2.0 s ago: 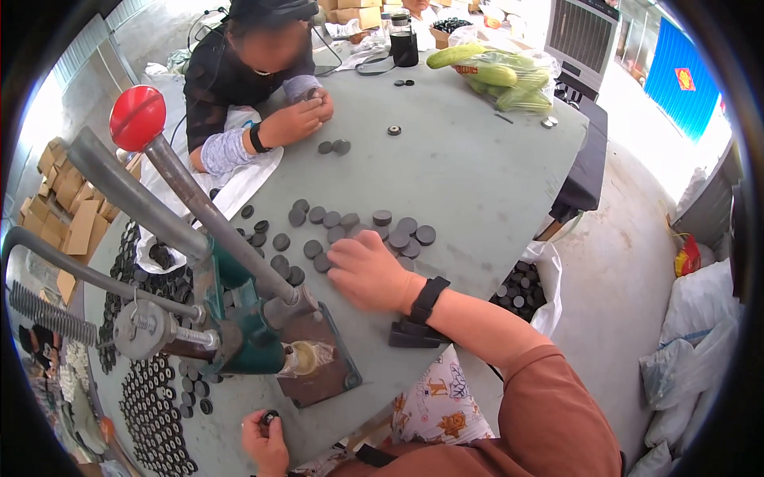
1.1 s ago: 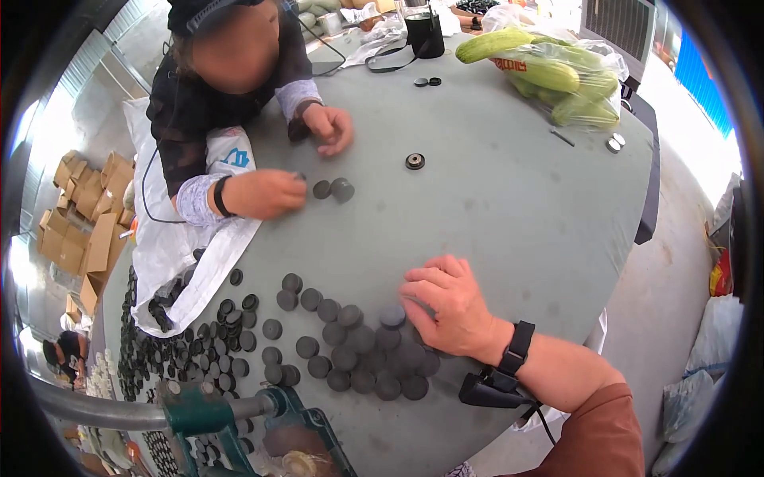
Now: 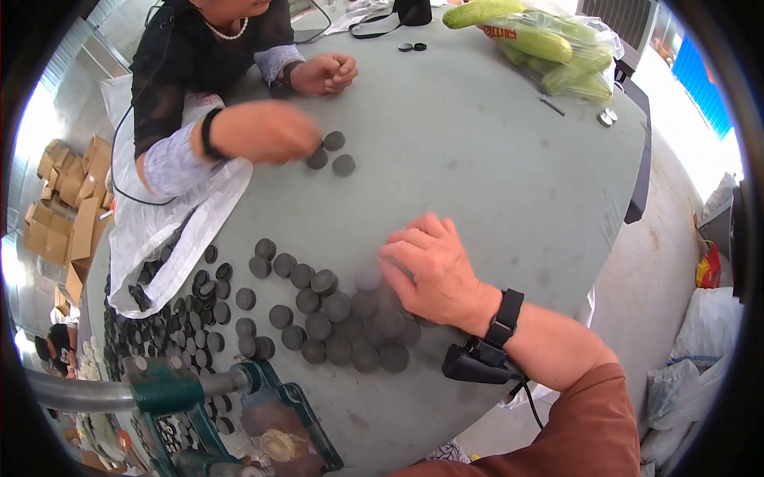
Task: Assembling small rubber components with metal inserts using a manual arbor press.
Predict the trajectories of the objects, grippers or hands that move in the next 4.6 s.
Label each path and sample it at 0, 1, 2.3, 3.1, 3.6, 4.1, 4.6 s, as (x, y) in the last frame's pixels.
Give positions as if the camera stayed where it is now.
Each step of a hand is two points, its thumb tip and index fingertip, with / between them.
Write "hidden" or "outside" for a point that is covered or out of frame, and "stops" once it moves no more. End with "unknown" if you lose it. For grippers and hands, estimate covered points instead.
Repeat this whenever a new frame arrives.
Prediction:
black rubber cap with centre peg: hidden hidden (253, 467) (235, 459) outside outside outside
metal bearing insert: hidden hidden hidden (233, 459) outside outside outside
left hand: (263, 450)/(260, 449) (266, 476)/outside (258, 463)/(258, 460) (225, 460)/(234, 458) outside/(238, 472) outside/(227, 471) outside/(226, 472)
right hand: (391, 265)/(389, 260) (395, 258)/(397, 254) (425, 198)/(430, 196) outside (235, 472)/(232, 464) outside outside

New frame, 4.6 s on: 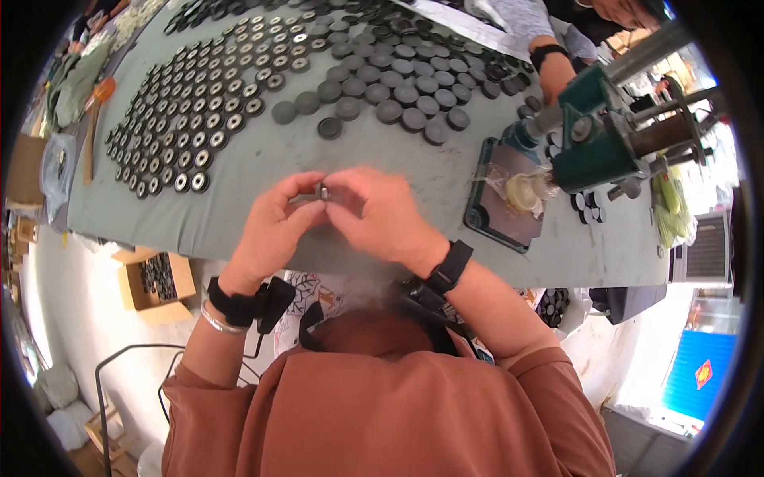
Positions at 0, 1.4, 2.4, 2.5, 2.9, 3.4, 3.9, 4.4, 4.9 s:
black rubber cap with centre peg: (321, 191) (392, 211) (384, 234) (383, 236) (389, 234) (384, 239) (393, 232) (396, 236) (433, 203)
metal bearing insert: (322, 191) hidden hidden hidden hidden hidden hidden hidden (364, 170)
left hand: (318, 205)/(325, 181) (360, 200)/(360, 191) (353, 224)/(360, 218) (353, 223)/(360, 218) (367, 218)/(367, 219) (358, 222)/(363, 220) (365, 220)/(375, 219) (370, 226)/(379, 224) (370, 170)/(370, 163)
right hand: (336, 207)/(333, 188) (391, 221)/(396, 203) (379, 246)/(380, 234) (378, 247)/(379, 234) (377, 252)/(384, 232) (374, 255)/(381, 231) (379, 249)/(380, 216) (383, 250)/(384, 223) (423, 220)/(421, 185)

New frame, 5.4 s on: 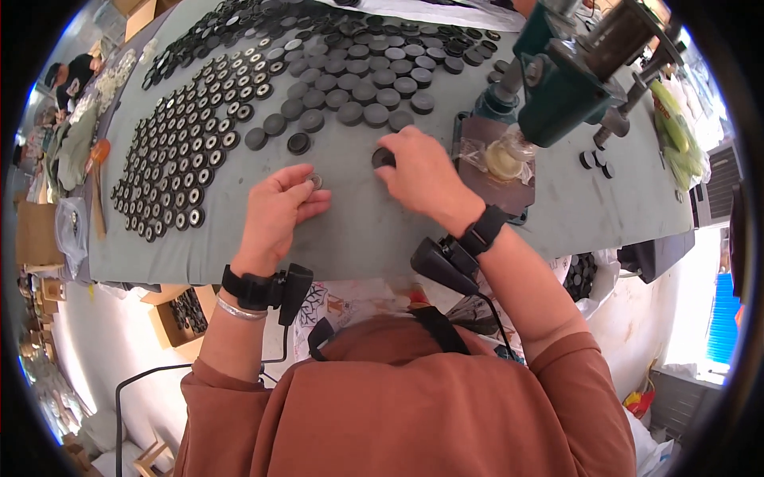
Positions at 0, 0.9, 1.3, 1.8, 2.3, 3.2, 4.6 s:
black rubber cap with centre peg: (383, 159) (385, 145) (385, 145) (385, 145) (385, 145) (389, 151) (275, 228)
metal bearing insert: (314, 181) (354, 165) (345, 188) (347, 190) (342, 193) (304, 175) hidden
black hollow rubber cap: (298, 143) (308, 153) (336, 185) (343, 187) (340, 190) (301, 174) (297, 168)
left hand: (309, 180)/(312, 171) (314, 164)/(299, 147) (342, 202)/(338, 170) (342, 204)/(346, 174) (329, 200)/(341, 184) (299, 175)/(297, 162) (270, 197)/(250, 163)
right hand: (385, 171)/(386, 146) (355, 164)/(354, 164) (348, 185)/(350, 184) (351, 189)/(360, 188) (345, 198)/(349, 192) (387, 160)/(394, 146) (302, 186)/(302, 166)

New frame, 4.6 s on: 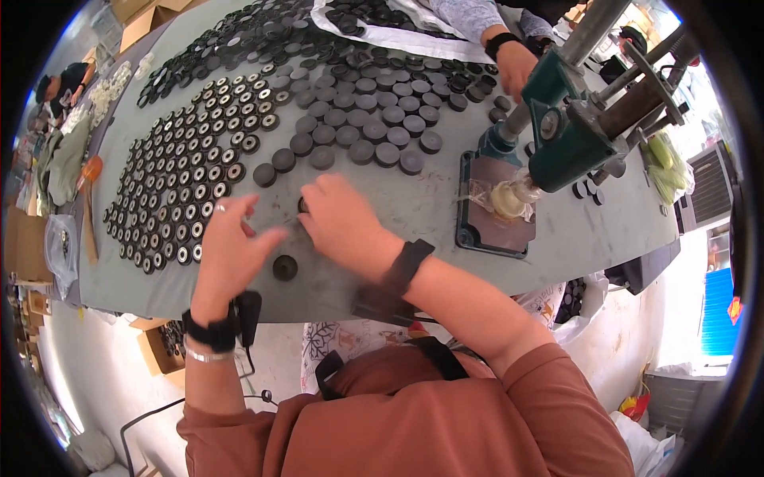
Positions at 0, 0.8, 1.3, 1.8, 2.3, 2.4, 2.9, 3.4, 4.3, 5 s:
black rubber cap with centre peg: (284, 267) (276, 254) (334, 222) (342, 235) (334, 240) (334, 243) (336, 252) (373, 229) (375, 211) (386, 206)
metal bearing insert: hidden (308, 211) (308, 211) (325, 226) hidden hidden hidden hidden hidden hidden
black hollow rubber cap: (304, 205) (308, 211) (308, 211) (325, 223) (331, 233) (332, 236) (335, 247) (373, 232) (375, 212) (385, 208)
left hand: (279, 236)/(257, 199) (285, 268)/(270, 250) (297, 215)/(278, 196) (315, 226)/(318, 211) (312, 238)/(323, 225) (312, 243)/(324, 228) (329, 268)/(325, 241) (295, 218)/(270, 185) (380, 236)/(363, 195) (390, 217)/(389, 192)
right hand: (310, 224)/(310, 205) (318, 227)/(309, 200) (341, 223)/(340, 216) (347, 238)/(343, 230) (342, 244)/(348, 234) (342, 247)/(346, 232) (347, 259)/(346, 243) (374, 237)/(385, 229) (703, 347)/(715, 324) unknown

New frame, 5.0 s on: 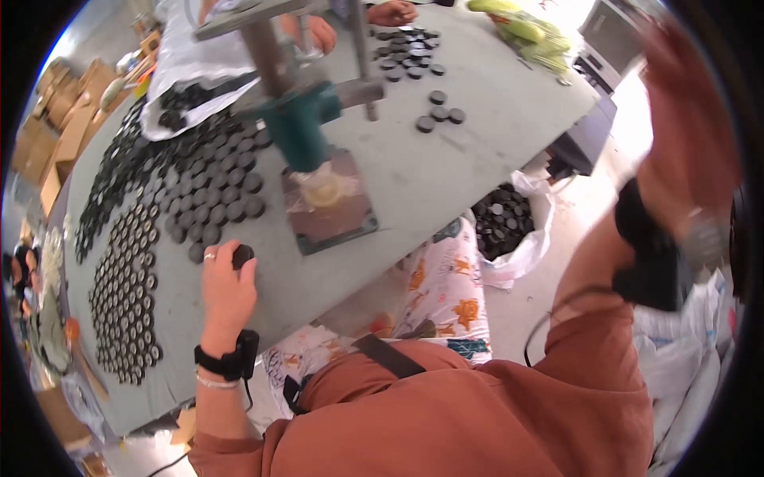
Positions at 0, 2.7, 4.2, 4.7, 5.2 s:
black rubber cap with centre peg: (242, 255) hidden (286, 208) (281, 254) (300, 255)
black hollow rubber cap: (242, 256) hidden (287, 209) (284, 255) (300, 258)
press lever with red knob: (358, 36) (438, 160) (341, 55) stops
left hand: (250, 261)/(239, 243) (266, 207)/(247, 199) (287, 221)/(295, 203) (277, 276)/(290, 226) (290, 274)/(291, 224)

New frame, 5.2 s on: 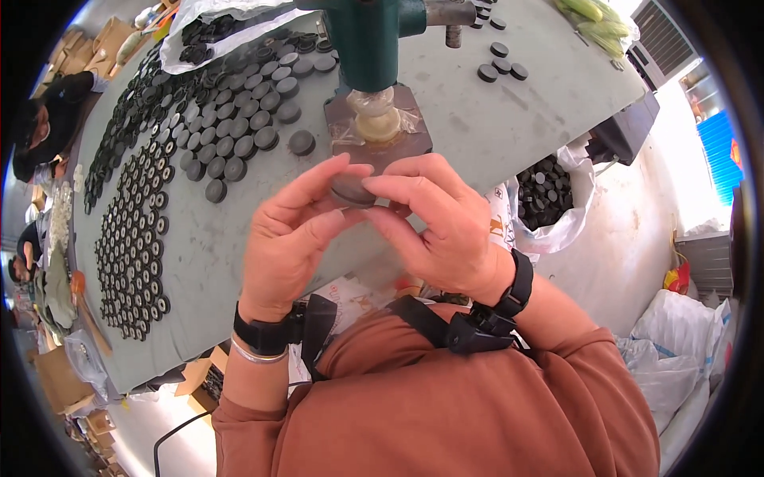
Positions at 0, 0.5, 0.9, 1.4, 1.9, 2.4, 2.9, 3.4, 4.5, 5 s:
black rubber cap with centre peg: (353, 190) (360, 190) (368, 190) (368, 190) (367, 189) (372, 189) (375, 233) (352, 228) (308, 201) (306, 208)
black hollow rubber cap: (352, 193) (358, 193) (367, 192) (366, 192) (367, 192) (372, 191) (373, 233) (351, 228) (307, 202) (305, 209)
left hand: (338, 213)/(343, 153) (344, 203)/(360, 164) (339, 187)/(374, 169) (340, 185)/(377, 179) (345, 189)/(375, 171) (353, 195)/(380, 167) (377, 238)/(381, 213) (356, 236)/(363, 218) (293, 201)/(312, 198) (290, 209)/(312, 202)
right hand: (381, 210)/(376, 186) (378, 209)/(379, 188) (380, 208)/(384, 189) (392, 198)/(383, 185) (394, 200)/(386, 184) (402, 211)/(390, 185) (388, 254)/(375, 224) (361, 254)/(355, 218) (309, 218)/(311, 195) (308, 221)/(305, 193)

